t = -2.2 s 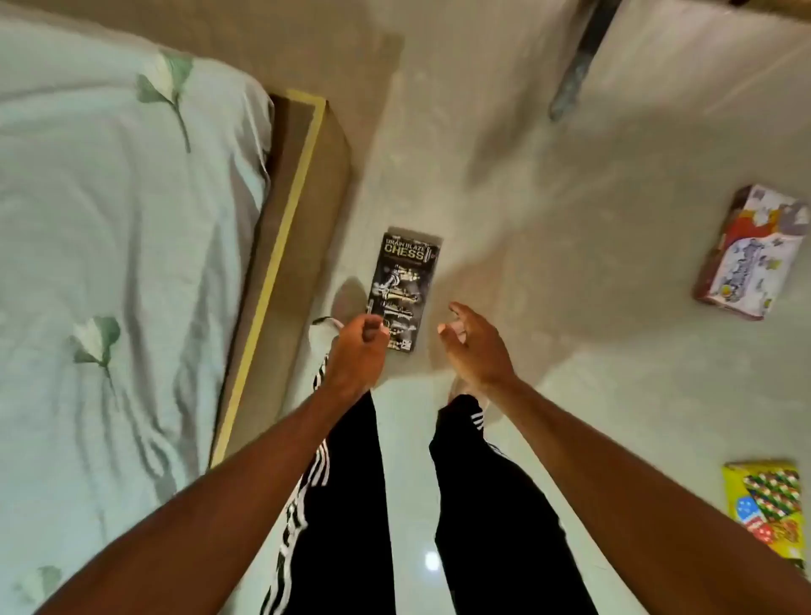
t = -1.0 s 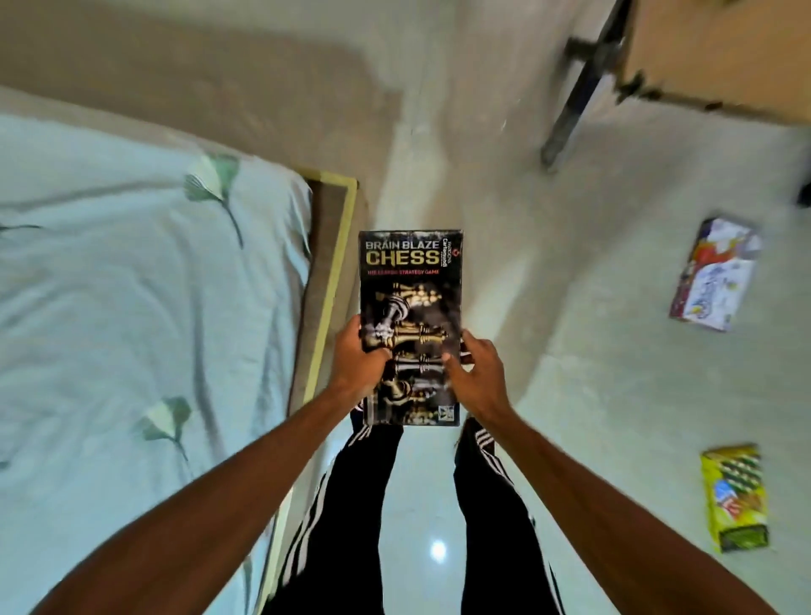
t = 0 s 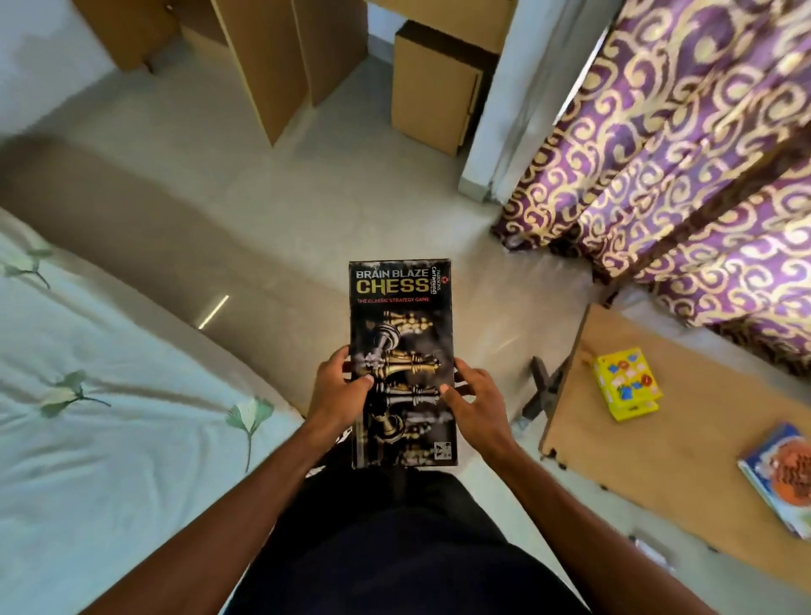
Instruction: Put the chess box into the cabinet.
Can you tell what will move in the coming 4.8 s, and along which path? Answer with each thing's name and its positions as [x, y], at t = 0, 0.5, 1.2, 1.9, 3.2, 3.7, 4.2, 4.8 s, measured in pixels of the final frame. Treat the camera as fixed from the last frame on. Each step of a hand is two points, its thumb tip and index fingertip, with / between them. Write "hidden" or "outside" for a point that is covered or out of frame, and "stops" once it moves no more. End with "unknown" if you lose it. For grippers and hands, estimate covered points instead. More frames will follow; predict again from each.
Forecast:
black chess box: [403, 363] [295, 188] [71, 28] outside outside outside outside outside
left hand: [370, 378]/[363, 349] [258, 204]/[257, 180] [36, 24]/[11, 1] outside outside outside outside outside
right hand: [445, 382]/[453, 356] [327, 184]/[331, 171] [103, 21]/[110, 15] outside outside outside outside outside

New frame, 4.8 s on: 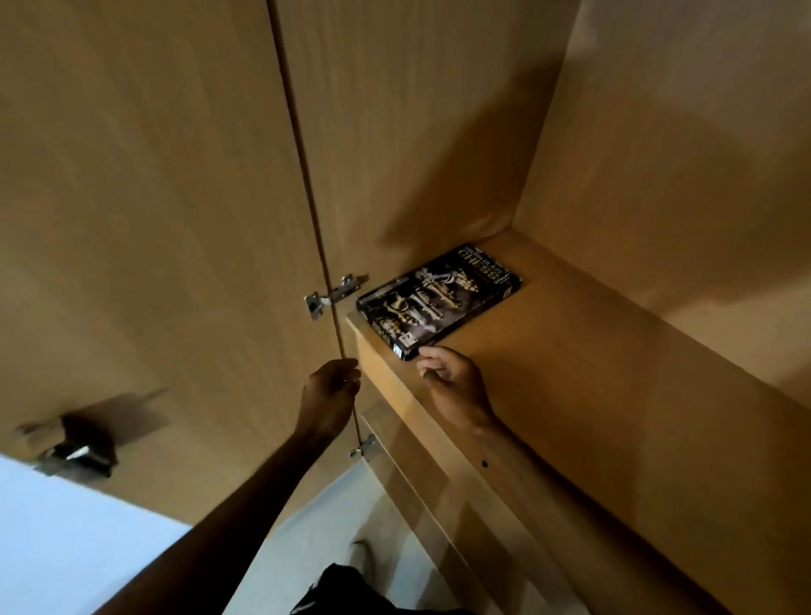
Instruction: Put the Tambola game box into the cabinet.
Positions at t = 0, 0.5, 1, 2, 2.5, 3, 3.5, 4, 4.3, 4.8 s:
left hand: [352, 380]/[356, 363] outside/[210, 603] outside unknown
right hand: [425, 372]/[420, 353] [282, 568]/[270, 553] outside unknown

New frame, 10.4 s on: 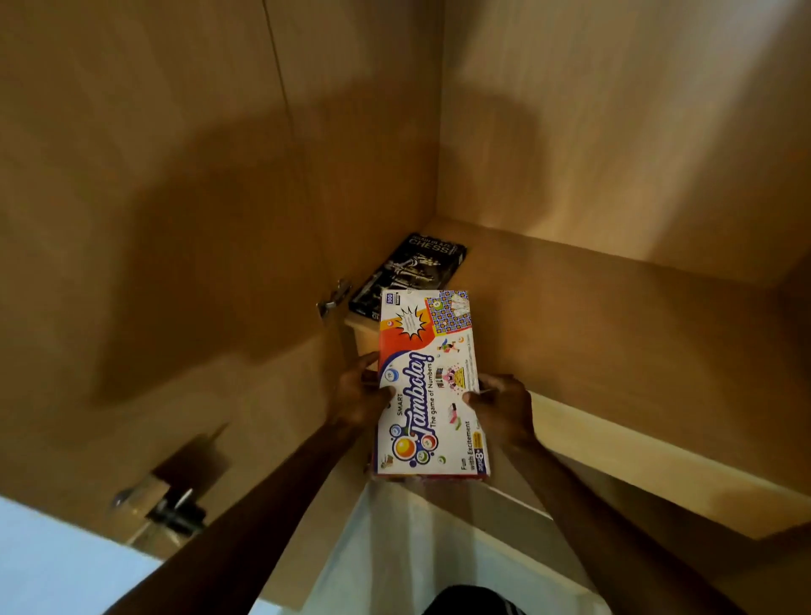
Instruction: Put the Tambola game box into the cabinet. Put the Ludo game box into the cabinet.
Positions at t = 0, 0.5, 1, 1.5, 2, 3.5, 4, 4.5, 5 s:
white Tambola game box: [428, 380] [427, 283] [425, 252] [421, 252] [422, 250] hidden hidden hidden hidden
left hand: [392, 392]/[383, 359] [418, 324]/[406, 286] [388, 292]/[388, 290] [373, 317]/[381, 279] [365, 389]/[362, 374] unknown
right hand: [466, 398]/[464, 380] [455, 295]/[457, 284] [439, 299]/[434, 290] [425, 310]/[413, 297] [406, 354]/[396, 346] unknown

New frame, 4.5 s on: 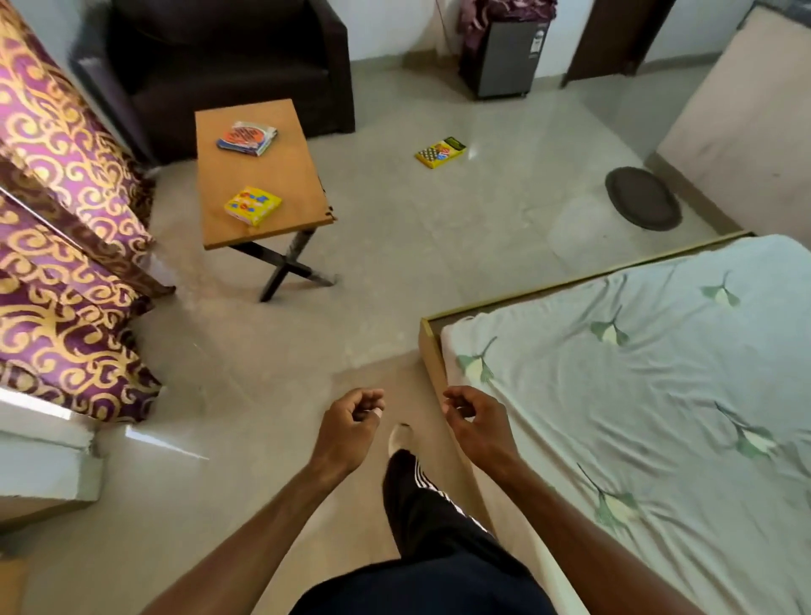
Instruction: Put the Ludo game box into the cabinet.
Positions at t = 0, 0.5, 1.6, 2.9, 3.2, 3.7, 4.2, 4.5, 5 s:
yellow Ludo game box: [440, 152] [440, 152] [440, 152] [445, 150] [446, 119] [448, 34] [419, 20] [402, 40] [388, 101]
left hand: [376, 412]/[384, 397] [341, 218]/[345, 206] [423, 28]/[426, 28] [439, 141]/[435, 145] [440, 110]/[438, 112] [445, 19]/[441, 25] [422, 9]/[414, 13] [415, 31]/[402, 36] [410, 87]/[403, 92]
right hand: [445, 405]/[442, 393] [385, 208]/[383, 206] [450, 35]/[449, 37] [444, 146]/[449, 149] [448, 115]/[453, 117] [460, 30]/[463, 28] [434, 9]/[422, 3] [411, 22]/[395, 18] [384, 78]/[366, 79]

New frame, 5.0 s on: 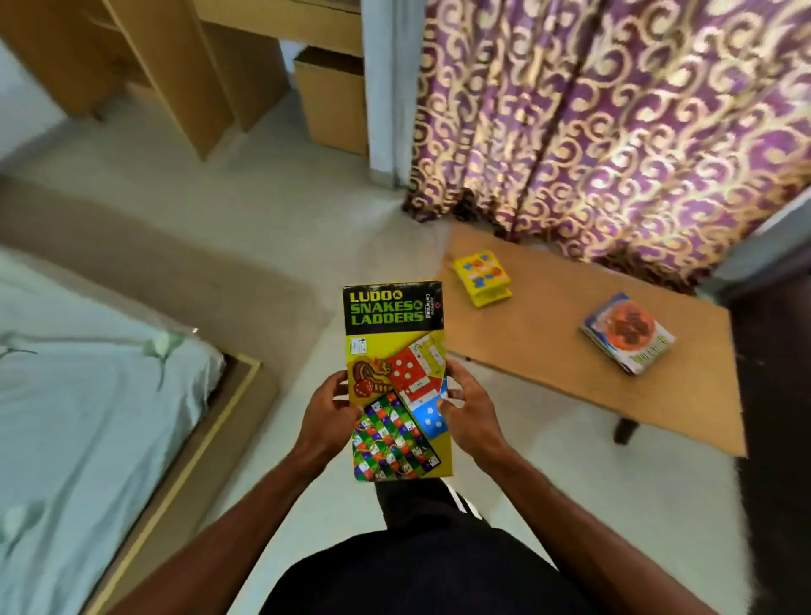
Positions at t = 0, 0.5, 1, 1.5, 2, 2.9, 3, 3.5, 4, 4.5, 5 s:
yellow Ludo game box: [397, 380] [253, 229] [120, 117] outside outside outside outside outside outside outside outside
left hand: [366, 403]/[358, 377] [241, 257]/[230, 250] [112, 137]/[103, 146] outside outside outside outside outside outside outside outside
right hand: [443, 402]/[445, 359] [306, 245]/[294, 220] [178, 134]/[169, 121] [56, 63]/[51, 48] outside outside outside outside outside outside outside

